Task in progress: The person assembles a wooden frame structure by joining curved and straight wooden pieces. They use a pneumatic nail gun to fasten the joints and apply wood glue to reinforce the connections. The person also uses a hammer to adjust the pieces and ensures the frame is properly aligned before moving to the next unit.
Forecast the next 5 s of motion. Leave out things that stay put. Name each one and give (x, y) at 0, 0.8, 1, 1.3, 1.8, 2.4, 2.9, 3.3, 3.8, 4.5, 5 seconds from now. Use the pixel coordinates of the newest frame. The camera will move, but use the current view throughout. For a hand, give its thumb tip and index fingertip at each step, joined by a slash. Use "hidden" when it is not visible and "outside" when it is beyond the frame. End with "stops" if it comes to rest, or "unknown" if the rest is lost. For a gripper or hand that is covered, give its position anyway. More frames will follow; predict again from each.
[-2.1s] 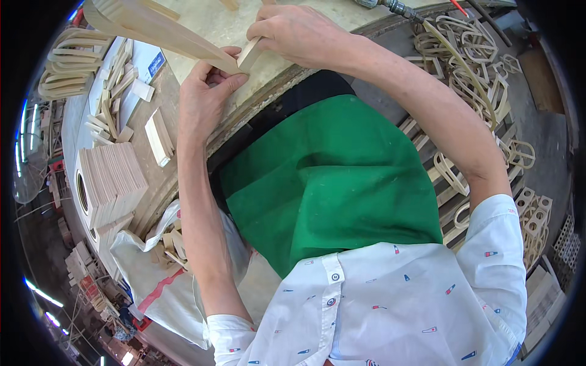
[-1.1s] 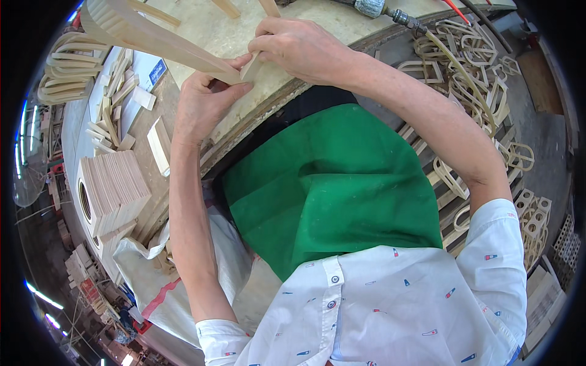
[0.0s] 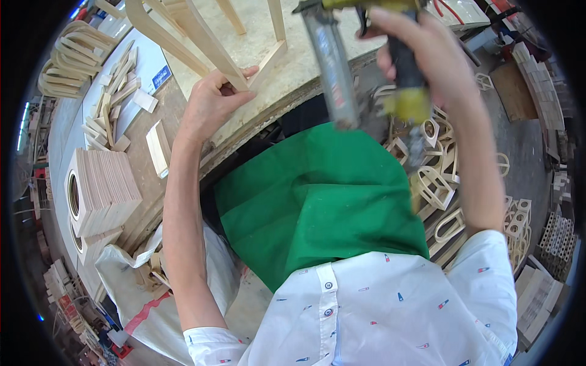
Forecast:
arched wooden frame: (201, 32) (194, 37) (194, 39) (195, 40) (191, 42) (194, 36) (196, 29) (199, 17) (196, 9) (189, 16) (193, 22)
yellow-green pneumatic nail gun: (375, 50) (309, 126) (308, 126) (308, 126) (309, 126) (312, 124) (311, 123) (324, 111) (325, 108) (325, 105) (387, 39)
short wooden slat: (268, 64) (265, 63) (265, 64) (265, 63) (264, 62) (264, 63) (264, 65) (263, 67) (260, 69) stops
left hand: (248, 95)/(245, 85) (248, 94)/(249, 71) (246, 96)/(245, 81) (248, 94)/(249, 72) (244, 96)/(243, 83) (245, 97)/(245, 82) (245, 98)/(246, 85) (246, 102)/(242, 73) (242, 58)/(240, 35) (266, 63)/(266, 40) (269, 64)/(267, 40)
right hand: (376, 15)/(368, 24) (322, 108)/(306, 110) (321, 109)/(306, 110) (323, 108)/(307, 112) (320, 110)/(304, 114) (321, 107)/(305, 109) (321, 106)/(304, 111) (337, 92)/(321, 95) (337, 90)/(319, 93) (335, 90)/(317, 92) (376, 52)/(378, 54)

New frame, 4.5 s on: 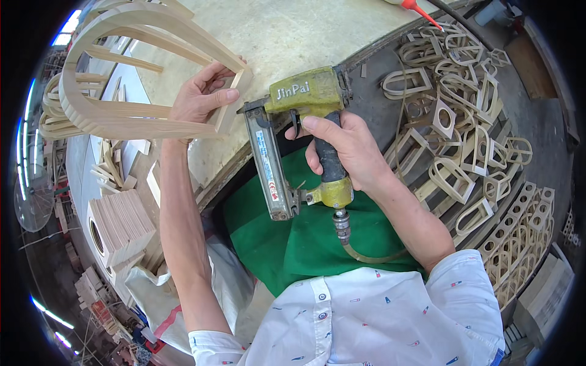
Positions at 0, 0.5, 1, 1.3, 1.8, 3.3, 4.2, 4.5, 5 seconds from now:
arched wooden frame: (146, 66) (155, 68) (156, 67) (152, 69) (150, 71) (165, 60) (159, 68) (167, 64) (152, 86)
yellow-green pneumatic nail gun: (302, 135) (357, 47) (316, 92) (311, 89) (311, 91) (324, 5) (287, 16) stops
short wooden slat: (233, 101) (237, 100) (235, 98) (233, 99) (232, 100) (242, 98) (223, 81) (216, 75) (194, 86)
short wooden slat: hidden hidden hidden hidden hidden hidden (161, 188) (156, 177) (200, 186)
left hand: (238, 92)/(238, 62) (243, 91)/(241, 60) (241, 89)/(241, 58) (240, 90)/(239, 58) (238, 89)/(239, 58) (195, 117)/(193, 101) (193, 130)/(180, 124) (163, 172)/(149, 171) (203, 189)/(190, 190)
right hand: (309, 119)/(294, 119) (343, 72)/(350, 70) (329, 103)/(305, 87) (321, 101)/(298, 84) (320, 103)/(298, 87) outside (239, 112)/(238, 85) (243, 76)/(245, 64) (242, 177)/(219, 169)

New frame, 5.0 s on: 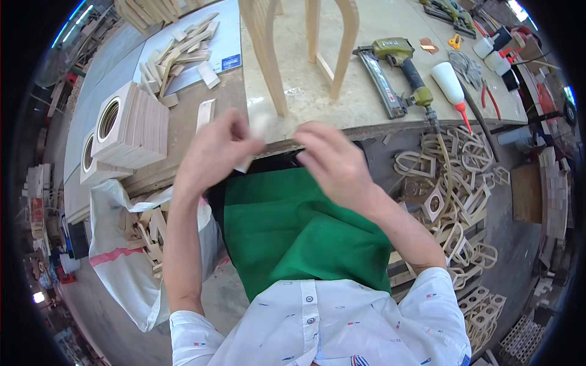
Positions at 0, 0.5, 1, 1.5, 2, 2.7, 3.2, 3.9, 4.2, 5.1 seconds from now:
yellow-green pneumatic nail gun: (396, 71) (396, 71) (396, 71) (396, 71) (396, 71) (396, 71) (397, 86) (338, 164) stops
short wooden slat: (253, 142) (317, 116) (312, 107) (307, 106) (307, 108) (316, 102) (319, 100) stops
left hand: (254, 146)/(240, 140) (273, 112)/(276, 95) (290, 115)/(292, 101) (297, 120)/(301, 98) (295, 121)/(297, 111) (289, 123)/(291, 114) (294, 119)/(294, 109) (294, 118)/(301, 103) stops
right hand: (306, 154)/(300, 136) (333, 114)/(332, 107) (329, 107)/(326, 102) (318, 103)/(319, 99) (317, 105)/(317, 99) (374, 71)/(377, 65) (401, 76)/(403, 80) (349, 158)/(339, 152) (346, 160)/(337, 155) (344, 159)/(336, 157)

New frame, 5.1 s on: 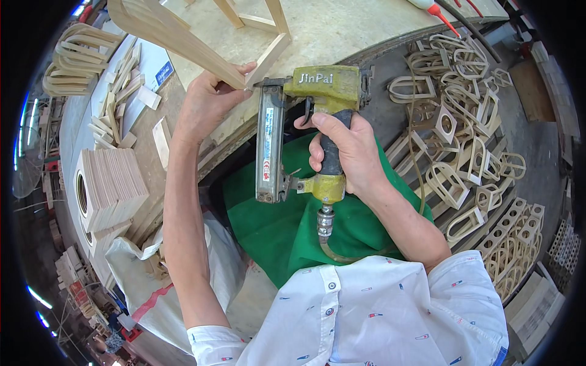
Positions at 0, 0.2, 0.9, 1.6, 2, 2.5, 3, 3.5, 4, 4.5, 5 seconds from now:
arched wooden frame: (198, 29) (198, 24) (194, 7) (192, 8) (190, 11) (215, 31) (211, 29) (208, 29) (207, 28) (215, 14) (215, 14)
yellow-green pneumatic nail gun: (311, 126) (311, 124) (355, 81) (344, 70) (355, 62) (363, 64) (345, 69) (343, 71) (340, 71) outside outside
left hand: (248, 94)/(249, 75) (245, 94)/(248, 72) (269, 56)/(277, 29) (272, 53)/(277, 29) (271, 55)/(278, 30) (278, 52)/(283, 26) (278, 51)/(283, 27) (277, 52)/(279, 27) (277, 51)/(278, 25) (223, 59)/(223, 46) (204, 64)/(196, 51)
right hand: (318, 115)/(310, 114) (320, 114)/(310, 113) (368, 65)/(353, 67) (350, 55)/(339, 57) (366, 47)/(353, 49) (391, 78)/(360, 34) (355, 84)/(333, 55) (352, 85)/(331, 57) (350, 86)/(331, 61) outside outside

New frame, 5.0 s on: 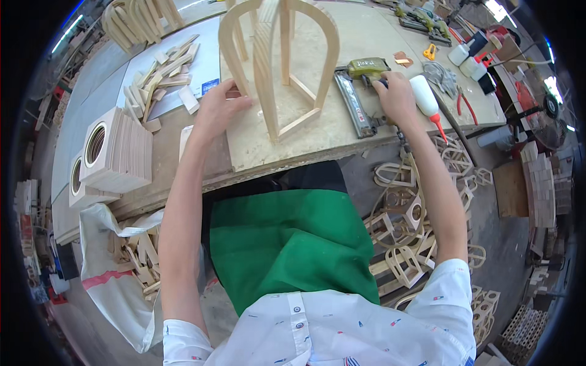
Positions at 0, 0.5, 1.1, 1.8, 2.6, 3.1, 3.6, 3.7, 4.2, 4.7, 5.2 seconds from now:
arched wooden frame: (277, 64) (277, 71) (275, 75) (267, 61) (268, 57) (265, 58) (265, 59) (263, 59) (262, 62) (269, 66) (263, 70)
yellow-green pneumatic nail gun: (368, 90) (369, 97) (369, 97) (369, 97) (369, 97) (369, 97) (369, 97) (369, 97) (364, 95) (374, 117) (316, 184)
short wooden slat: (303, 90) (269, 95) (269, 90) (272, 89) (274, 89) (275, 89) (275, 89) (273, 90) (271, 88) (275, 85) (276, 86)
short wooden slat: (299, 123) (300, 109) (300, 98) (304, 88) stops
short wooden slat: (186, 140) (186, 140) (221, 168) (289, 130) (282, 129) (281, 130) (281, 131) (281, 130) (295, 122) (298, 120) (299, 118)
left hand: (249, 101)/(247, 85) (233, 140)/(222, 126) (221, 172)/(210, 169) (260, 139)/(262, 125) (272, 143)/(276, 121) (273, 145)/(279, 122) (273, 143)/(280, 128) (273, 143)/(278, 130) (272, 143)/(275, 134) (274, 140)/(277, 131) (276, 138)/(275, 130)
right hand: (374, 82)/(382, 78) (308, 128)/(316, 117) (290, 177)/(287, 159) (308, 128)/(305, 121) (292, 127)/(294, 120) (297, 128)/(295, 124) (296, 128)/(292, 122) (297, 128)/(292, 121) (376, 81)/(385, 77) (386, 109)/(382, 112) (330, 177)/(322, 171)

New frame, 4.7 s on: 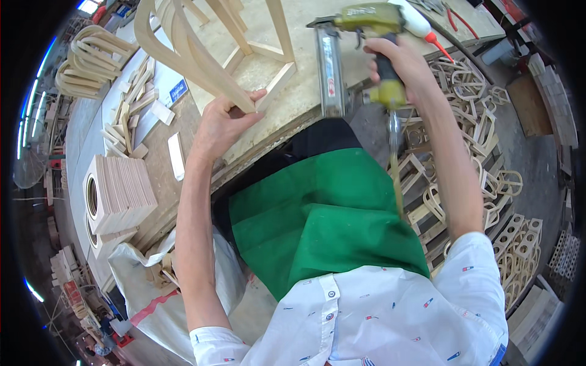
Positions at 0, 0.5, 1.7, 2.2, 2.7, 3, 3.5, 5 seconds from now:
arched wooden frame: (215, 46) (211, 52) (212, 57) (211, 51) (211, 52) (210, 39) (203, 39) (203, 39)
yellow-green pneumatic nail gun: (359, 53) (317, 149) (313, 150) (313, 150) (313, 150) (336, 134) (347, 100) (356, 89)
left hand: (258, 116)/(258, 106) (259, 114)/(255, 106) (258, 116)/(256, 108) (255, 118)/(255, 105) (254, 120)/(254, 106) (238, 100)/(243, 73) (276, 79)/(278, 55) (277, 79)/(277, 54)
right hand: (368, 40)/(365, 45) (328, 136)/(318, 132) (323, 141)/(313, 135) (322, 140)/(315, 137) (320, 141)/(313, 138) (351, 122)/(342, 119) (358, 82)/(346, 85) (366, 74)/(356, 76)

